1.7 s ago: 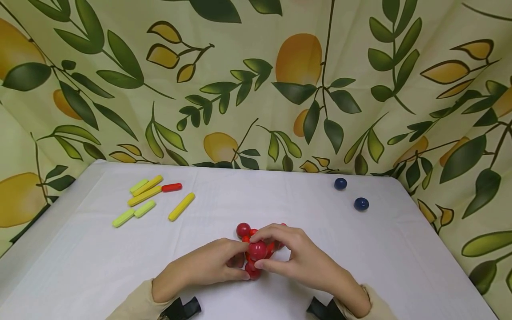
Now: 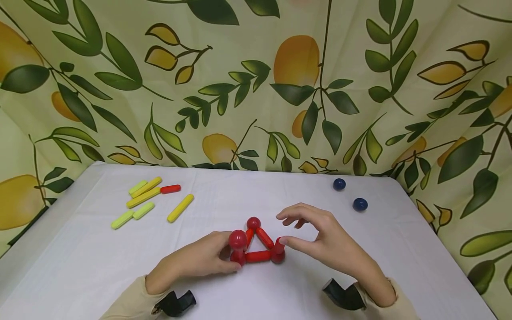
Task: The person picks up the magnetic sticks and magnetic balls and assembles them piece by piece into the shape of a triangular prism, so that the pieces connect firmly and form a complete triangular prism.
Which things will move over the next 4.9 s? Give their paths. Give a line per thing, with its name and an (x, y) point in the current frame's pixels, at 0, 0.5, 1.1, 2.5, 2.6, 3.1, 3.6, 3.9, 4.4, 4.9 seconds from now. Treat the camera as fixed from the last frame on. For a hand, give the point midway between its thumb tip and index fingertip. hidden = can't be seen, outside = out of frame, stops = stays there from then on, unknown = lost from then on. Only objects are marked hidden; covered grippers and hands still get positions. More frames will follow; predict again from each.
red magnetic ball: (238, 240) (233, 232) stops
blue magnetic ball: (360, 204) (360, 204) hidden (360, 205) (358, 205) (349, 201) (332, 198) (323, 201) (303, 214) (285, 228)
left hand: (245, 264) (239, 257) stops
right hand: (282, 232) (302, 214) (327, 199) (355, 208) (356, 208) (348, 202) (331, 201) (321, 205) (301, 218) (284, 232)

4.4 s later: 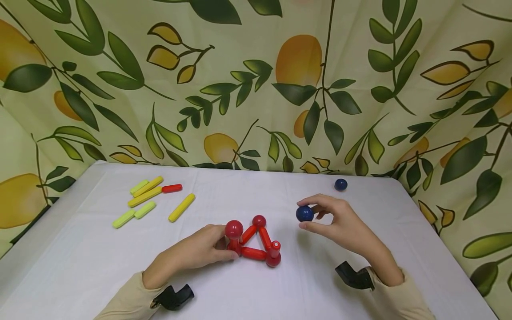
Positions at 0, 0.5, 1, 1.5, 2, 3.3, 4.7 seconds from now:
blue magnetic ball: (305, 214) (287, 228) (279, 235) (278, 239) (278, 237) (281, 233) (281, 233)
long yellow magnetic stick: (182, 207) (182, 207) (182, 207) (182, 207) (182, 207) (182, 207) (201, 206)
left hand: (240, 254) (240, 254) (240, 254) (240, 253) (242, 258) (201, 210) (201, 211)
right hand: (302, 218) (286, 232) (276, 240) (273, 244) stops

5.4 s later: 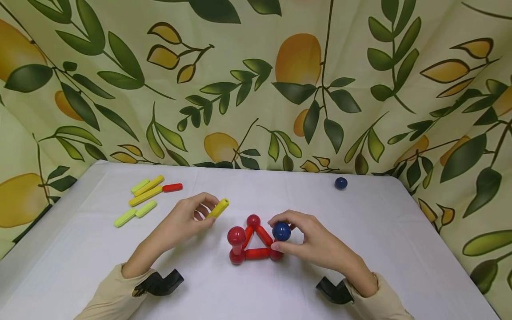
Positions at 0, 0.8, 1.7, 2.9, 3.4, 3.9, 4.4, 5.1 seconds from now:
long yellow magnetic stick: (217, 210) (224, 207) (252, 230) (257, 235) (258, 236) (258, 239) (257, 241) (253, 244)
left hand: (218, 214) (226, 210) (253, 233) (256, 239) (256, 239) (251, 245) (246, 245) (245, 246)
right hand: (271, 238) (271, 239) (266, 240) (264, 241) (258, 242) (257, 241) (259, 244) (257, 246)

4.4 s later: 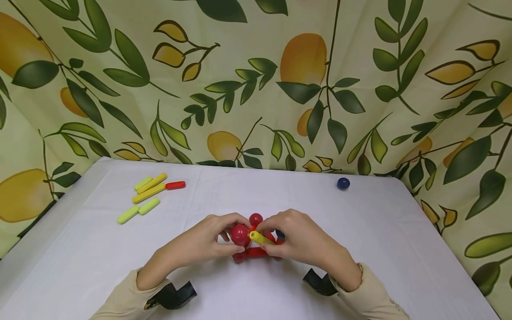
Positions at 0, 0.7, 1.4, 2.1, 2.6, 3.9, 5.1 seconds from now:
short lime-green magnetic stick: (149, 206) (149, 206) (149, 206) (149, 206) (149, 206) (153, 204) (168, 206)
left hand: (250, 243) (249, 245) (247, 254) (231, 240) (205, 205) (162, 208) (172, 209)
right hand: (263, 243) (260, 245) (279, 249) (276, 257) stops

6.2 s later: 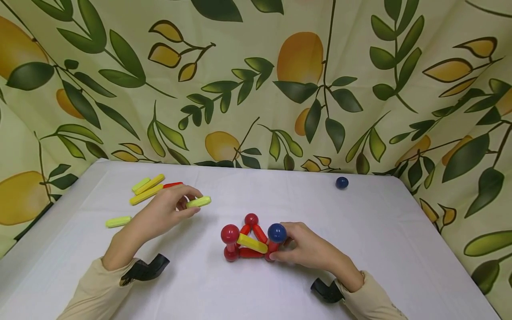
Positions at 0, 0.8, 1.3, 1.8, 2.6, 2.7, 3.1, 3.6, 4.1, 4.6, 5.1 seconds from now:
red magnetic ball: (230, 234) (230, 234) (229, 235) (228, 232) (231, 236) (231, 236) (231, 236) (232, 237) (251, 252) (252, 249) (268, 240)
blue magnetic ball: (277, 233) (276, 232) (276, 232) (276, 233) (275, 232) (274, 232) (274, 233) (277, 228) (275, 215) (269, 210) (264, 200)
long yellow magnetic stick: (253, 244) (252, 243) (252, 243) (252, 243) (255, 246) (255, 246) (255, 245) (256, 243) (265, 243) (264, 238) hidden
short lime-green magnetic stick: (198, 202) (219, 207) (238, 217) (248, 225) (253, 232) (253, 233) (253, 233) (255, 232) (264, 232) (261, 228) (266, 219)
left hand: (201, 207) (222, 212) (239, 221) (250, 230) (255, 237) (255, 238) (254, 238) (245, 245) (252, 253) (235, 234) (236, 241)
right hand: (271, 256) (271, 254) (270, 254) (269, 254) (268, 253) (268, 254) (266, 254) (270, 248) (278, 239) (274, 245) (265, 255)

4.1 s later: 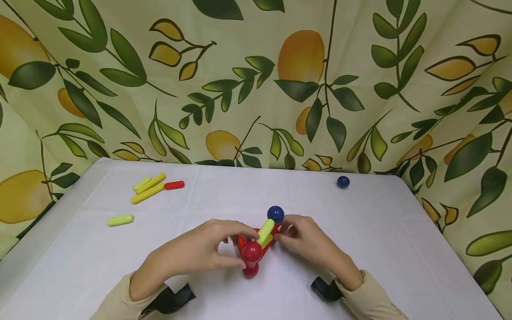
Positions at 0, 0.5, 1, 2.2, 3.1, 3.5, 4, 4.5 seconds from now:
red triangular stick-and-ball frame: (252, 244) (251, 243) (252, 239) (258, 236) stops
red magnetic ball: (251, 252) (253, 248) (268, 239) (284, 225) stops
blue magnetic ball: (275, 214) (270, 209) (265, 199) (256, 195) stops
long yellow magnetic stick: (266, 242) (265, 238) hidden (267, 219) stops
short lime-green magnetic stick: (265, 231) (262, 227) (266, 218) (269, 209) stops
short red magnetic stick: (174, 185) (174, 185) (174, 185) (174, 185) (176, 185) (175, 186) (181, 191) (197, 194)
left hand: (253, 253) (235, 233) (237, 240) (205, 201) (181, 188) (176, 189) (184, 194) (198, 199)
right hand: (279, 239) (274, 244) (265, 254) (279, 247) stops

